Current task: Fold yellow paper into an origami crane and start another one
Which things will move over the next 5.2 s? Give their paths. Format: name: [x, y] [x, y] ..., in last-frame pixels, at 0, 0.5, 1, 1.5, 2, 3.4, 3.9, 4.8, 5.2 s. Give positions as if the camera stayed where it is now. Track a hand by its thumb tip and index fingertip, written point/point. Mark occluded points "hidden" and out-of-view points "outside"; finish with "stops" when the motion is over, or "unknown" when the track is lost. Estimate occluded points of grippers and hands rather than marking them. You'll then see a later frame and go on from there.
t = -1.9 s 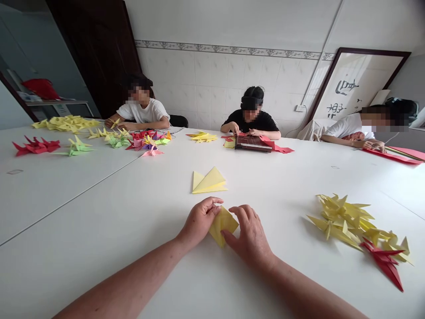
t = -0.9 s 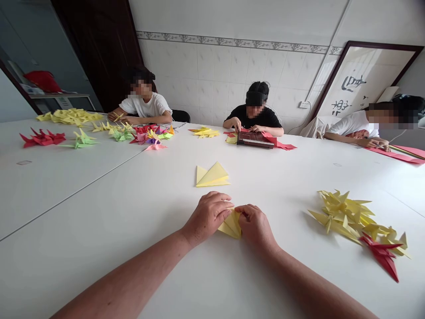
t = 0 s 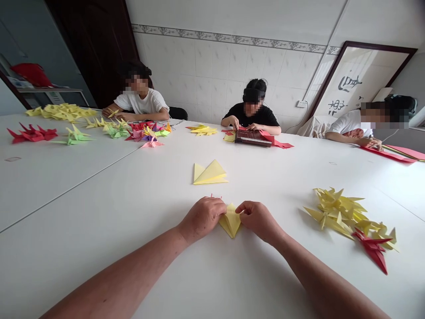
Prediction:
partly folded yellow paper: [230, 221] [234, 217] [233, 217] [234, 219] [235, 220] [235, 217] [234, 216] [239, 214] [238, 213]
left hand: [218, 208]/[223, 220] [228, 218]/[221, 223] [227, 216]/[222, 224] [228, 219]/[220, 225] [232, 218]/[223, 224] [223, 218]/[224, 227] [221, 214]/[226, 219] [234, 208]/[237, 207] [235, 203]/[236, 208]
right hand: [245, 219]/[238, 217] [246, 216]/[240, 211] [243, 213]/[239, 211] [244, 215]/[237, 213] [243, 213]/[238, 213] [243, 207]/[244, 203] [241, 241]/[235, 233] [229, 259]/[229, 230] [231, 259]/[232, 240]

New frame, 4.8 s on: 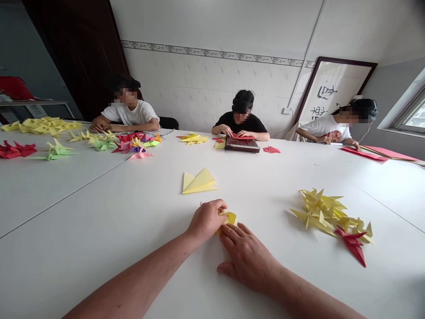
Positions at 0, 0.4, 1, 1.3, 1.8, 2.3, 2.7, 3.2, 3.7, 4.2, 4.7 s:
left hand: [222, 216]/[225, 214] [223, 210]/[224, 216] [213, 219]/[211, 222] [214, 216]/[213, 218] [222, 215]/[223, 216] [229, 215]/[234, 214] [224, 209]/[231, 211] [222, 203]/[229, 205] [221, 201]/[228, 200] [216, 218]/[226, 212] [215, 214]/[211, 216]
right hand: [217, 268]/[217, 238] [219, 268]/[220, 249] [218, 266]/[223, 249] [219, 266]/[222, 247] [220, 266]/[219, 248] [221, 267]/[217, 248] [220, 267]/[217, 248] [221, 265]/[220, 252] [221, 265]/[221, 251] [220, 266]/[218, 248] [220, 266]/[217, 251]

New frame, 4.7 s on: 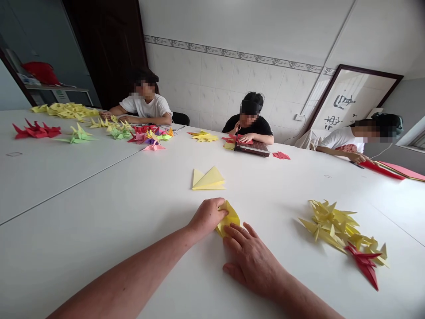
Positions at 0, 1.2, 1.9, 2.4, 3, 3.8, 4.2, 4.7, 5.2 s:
left hand: [224, 213]/[220, 215] [224, 217]/[227, 218] [230, 212]/[228, 214] [229, 215]/[231, 210] [228, 215]/[230, 196] [216, 218]/[218, 210] [215, 216]/[221, 209] [224, 210]/[223, 205] [226, 209]/[222, 207]
right hand: [227, 266]/[225, 250] [218, 271]/[223, 249] [219, 271]/[222, 248] [220, 270]/[219, 246] [225, 250]/[220, 235] [222, 257]/[218, 242] [221, 257]/[219, 244] [221, 256]/[221, 248] [219, 257]/[218, 245]

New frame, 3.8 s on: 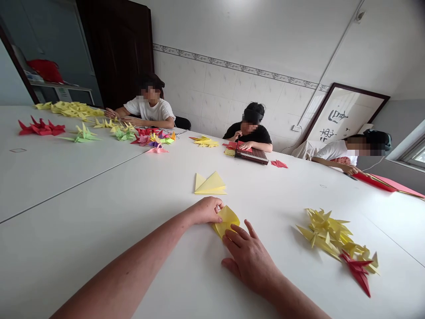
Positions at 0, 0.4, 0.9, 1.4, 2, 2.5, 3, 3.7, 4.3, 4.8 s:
left hand: [219, 222]/[221, 214] [217, 220]/[224, 213] [226, 214]/[225, 209] [228, 213]/[224, 212] [228, 208]/[231, 208] [224, 213]/[231, 205] [226, 219]/[232, 202] [228, 221]/[232, 203] [230, 223]/[233, 203] [227, 222]/[233, 204]
right hand: [224, 260]/[221, 245] [224, 259]/[222, 247] [224, 258]/[224, 250] [222, 259]/[221, 248] [222, 259]/[220, 247] [223, 258]/[223, 242] [224, 257]/[222, 241] [231, 254]/[235, 223] [227, 253]/[228, 234] [228, 254]/[227, 243]

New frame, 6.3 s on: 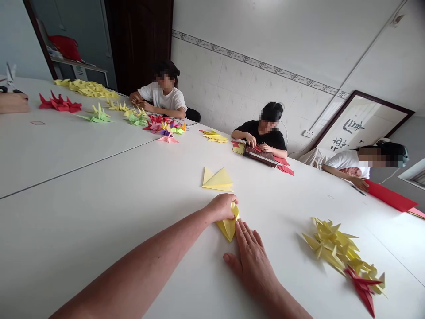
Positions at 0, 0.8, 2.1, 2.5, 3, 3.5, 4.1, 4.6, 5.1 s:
partly folded yellow paper: [228, 223] [232, 231] [238, 230] [240, 229] [241, 230] [235, 228] [236, 229] [236, 231] [233, 231]
left hand: [230, 217]/[238, 204] [228, 223]/[241, 193] [227, 222]/[231, 228] [232, 218]/[236, 223] [232, 217]/[236, 221] [228, 219]/[234, 214] [224, 219]/[229, 223] [231, 220]/[235, 227] [230, 219]/[233, 229]
right hand: [227, 252]/[234, 224] [249, 234]/[247, 240] [234, 255]/[229, 235] [231, 255]/[229, 247] [227, 259]/[230, 250] [227, 260]/[231, 252] [224, 264]/[230, 247] [246, 239]/[244, 230] [245, 225]/[238, 226]

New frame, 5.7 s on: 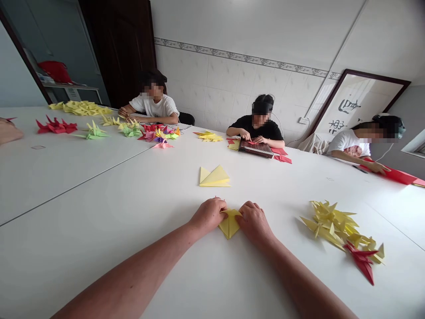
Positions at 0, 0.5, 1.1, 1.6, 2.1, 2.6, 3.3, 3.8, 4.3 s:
left hand: [222, 214]/[217, 216] [223, 214]/[222, 219] [216, 219]/[226, 215] [227, 217]/[227, 218] [227, 214]/[223, 216] [225, 215]/[224, 218] [220, 217]/[216, 214] [229, 215]/[235, 211] [227, 210]/[233, 213]
right hand: [241, 216]/[239, 219] [241, 216]/[239, 220] [241, 216]/[238, 219] [246, 221]/[248, 226] [244, 221]/[242, 228] [238, 229]/[229, 223] [230, 252]/[226, 226] [228, 254]/[227, 233] [231, 253]/[231, 238]

